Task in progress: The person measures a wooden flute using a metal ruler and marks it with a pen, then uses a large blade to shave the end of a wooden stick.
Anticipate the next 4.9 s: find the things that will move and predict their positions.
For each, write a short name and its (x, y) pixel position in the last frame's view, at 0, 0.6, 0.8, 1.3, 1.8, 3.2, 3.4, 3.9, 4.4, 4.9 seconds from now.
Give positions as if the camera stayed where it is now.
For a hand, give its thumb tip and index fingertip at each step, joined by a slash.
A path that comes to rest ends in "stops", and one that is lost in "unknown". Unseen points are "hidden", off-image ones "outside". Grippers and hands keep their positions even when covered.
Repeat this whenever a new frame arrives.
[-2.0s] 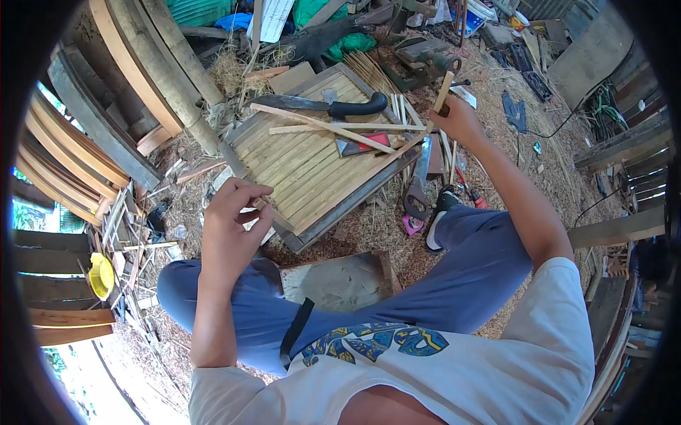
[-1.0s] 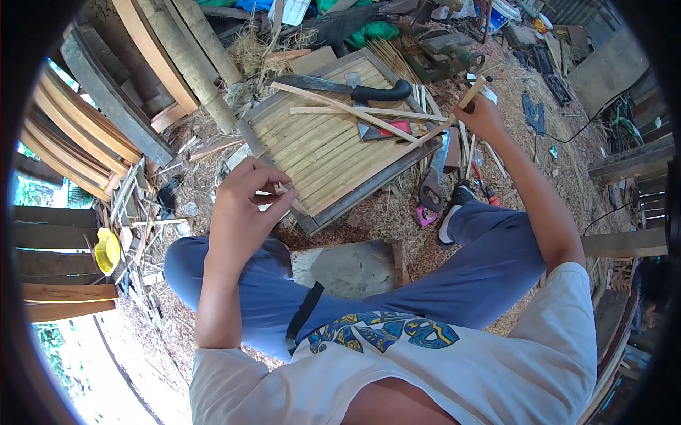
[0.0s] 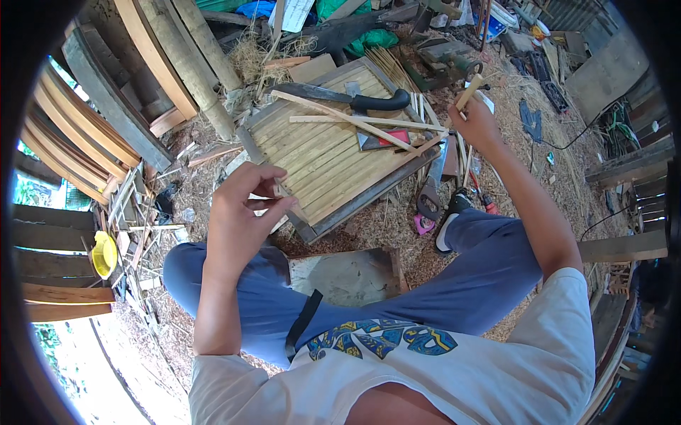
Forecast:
long wooden strip with drilled holes: (345, 117) (345, 117) (345, 117) (345, 117) (345, 117) (304, 130) (255, 111) (237, 102) (248, 103) (210, 109)
short wooden strip with drilled holes: (287, 199) (271, 152) (272, 155) (283, 160) (290, 162) (275, 156) stops
short wooden strip with drilled holes: (466, 96) (345, 123) (320, 127) (300, 155) stops
long wooden strip with drilled holes: (412, 155) (412, 155) (412, 155) (412, 155) (412, 155) hidden hidden (418, 112) (334, 108) (339, 113)
left hand: (290, 199)/(286, 175) (244, 130)/(237, 123) (248, 131)/(243, 125) (258, 137)/(249, 130) (261, 144)/(256, 131) (280, 146)/(270, 140) (227, 142)/(229, 137) (204, 143)/(204, 135) (212, 141)/(214, 140) (214, 138)/(226, 137)
right hand: (450, 102)/(456, 100) (368, 141)/(365, 130) (343, 145)/(334, 128) (331, 176)/(327, 159) (333, 160)/(331, 148) (373, 127)/(370, 112) (402, 151)/(394, 133) (391, 134)/(387, 126) (363, 117)/(364, 109) (325, 166)/(329, 155)

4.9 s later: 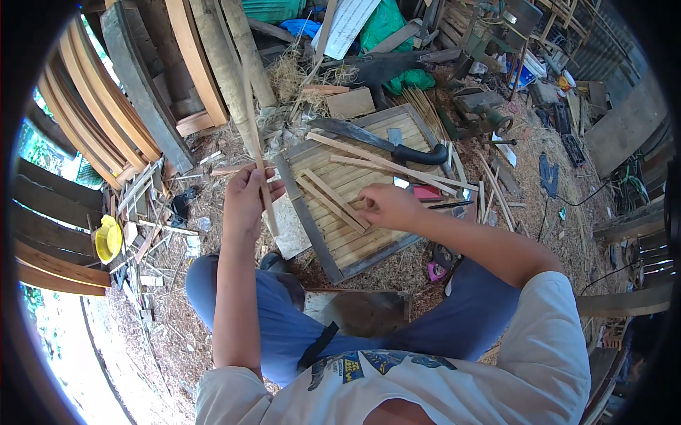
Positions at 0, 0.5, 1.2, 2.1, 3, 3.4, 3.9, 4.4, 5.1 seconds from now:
long wooden strip with drilled holes: (254, 133) (253, 146) (276, 136) (293, 143) (288, 156) (289, 153) (296, 138) (296, 136) (287, 158)
short wooden strip with drilled holes: (337, 199) (343, 189) (321, 179) (327, 188) (322, 189) (326, 187) (338, 188) (340, 187) (332, 204)
left hand: (255, 164)/(267, 165) (268, 166)/(272, 163) (301, 169)/(305, 166) (314, 175)/(314, 170) (306, 171)/(307, 168) (311, 172)/(311, 168) (336, 184)/(330, 176) (338, 182)/(333, 175) (326, 179)/(333, 181)
right hand: (360, 211)/(365, 200) (358, 204)/(356, 201) (347, 211)/(347, 202) (350, 216)/(345, 202) (361, 228)/(344, 205) (363, 230)/(348, 205) (366, 223)/(369, 212) (370, 225)/(371, 212) (365, 232)/(367, 224)

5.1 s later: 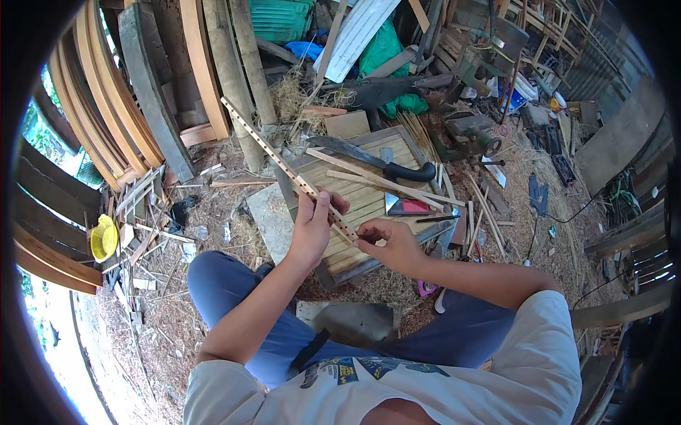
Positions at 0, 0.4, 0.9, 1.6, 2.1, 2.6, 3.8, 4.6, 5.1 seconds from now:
long wooden strip with drilled holes: (287, 169) (288, 172) (278, 188) (277, 178) (272, 165) (331, 182) (361, 203) stops
short wooden strip with drilled holes: (334, 219) (334, 219) (334, 219) (334, 219) (323, 208) (376, 177) (396, 188) stops
short wooden strip with drilled holes: (327, 208) (326, 213) (317, 214) (314, 220) (282, 232) (287, 276) (285, 286) stops
left hand: (322, 189)/(328, 191) (323, 193)/(326, 194) (290, 181)/(297, 188) (295, 180)/(299, 185) (285, 186)/(284, 191) (324, 212)/(321, 221) (340, 235)/(332, 241) (341, 239)/(328, 246) (341, 238)/(328, 245)
right hand: (356, 240)/(358, 233) (354, 246)/(356, 238) (366, 234)/(359, 219) (357, 246)/(353, 228) (344, 238)/(349, 226) (424, 169)/(421, 160) (439, 169)/(428, 160) stops

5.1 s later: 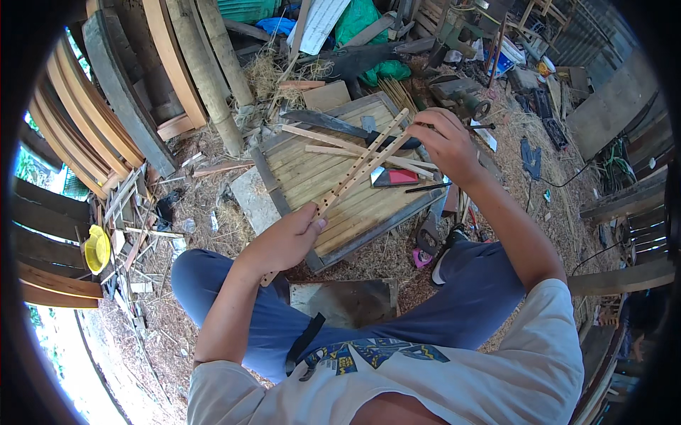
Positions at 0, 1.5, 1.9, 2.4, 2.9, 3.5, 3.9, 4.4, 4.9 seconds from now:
long wooden strip with drilled holes: (343, 183) (367, 170) (381, 166) (386, 161) (385, 164) (334, 163) (303, 148) (283, 134) (300, 146)
short wooden strip with drilled holes: (375, 161) (390, 155) (419, 151) (435, 148) (428, 147) (389, 139) (345, 162) (324, 169) (331, 172)
short wooden strip with drilled holes: (270, 275) hidden hidden hidden hidden (314, 187) hidden hidden hidden
left hand: (324, 218)/(311, 226) (329, 223)/(318, 222) (332, 227)/(329, 217) (338, 229)/(337, 227) (335, 225)/(331, 223) (317, 200)/(307, 197) (293, 185)/(288, 171) (272, 173)/(268, 157) (284, 180)/(282, 164)
right hand: (424, 135)/(412, 126) (433, 132)/(423, 122) (443, 145)/(437, 131) (446, 140)/(443, 131) (448, 139)/(442, 129) (431, 128)/(428, 120) (381, 178)/(382, 170) (358, 178)/(359, 170) (390, 148)/(391, 144)

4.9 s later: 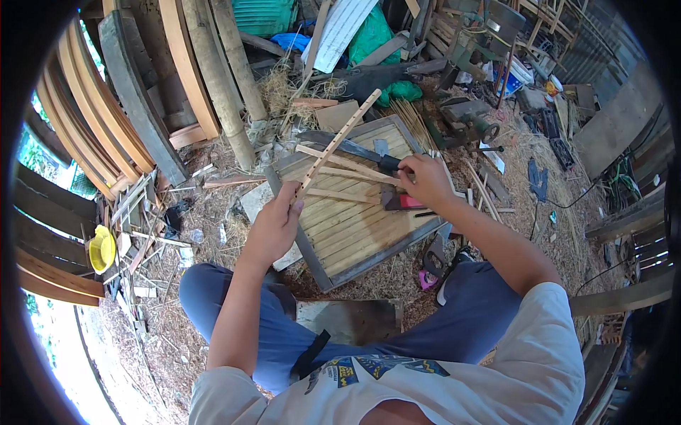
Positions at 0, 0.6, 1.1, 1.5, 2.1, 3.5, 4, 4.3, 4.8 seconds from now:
long wooden strip with drilled holes: (316, 168) (383, 188) (425, 210) (428, 214) (415, 188) (447, 206) stops
black pen: (429, 214) (440, 212) (442, 211) (443, 210) (445, 209) (473, 227) stops
left hand: (300, 200)/(297, 184) (337, 211)/(341, 199) (388, 218)/(392, 209) (399, 218)/(401, 212) (382, 197)/(382, 191) (405, 217)/(412, 205) (404, 220)/(410, 212) stops
right hand: (402, 172)/(403, 167) (462, 192)/(463, 189) (445, 246)/(446, 239) (421, 267)/(425, 260) (452, 210)/(454, 199) (453, 218)/(457, 211) (454, 225)/(462, 219) (452, 227)/(462, 221) (448, 228)/(461, 221)

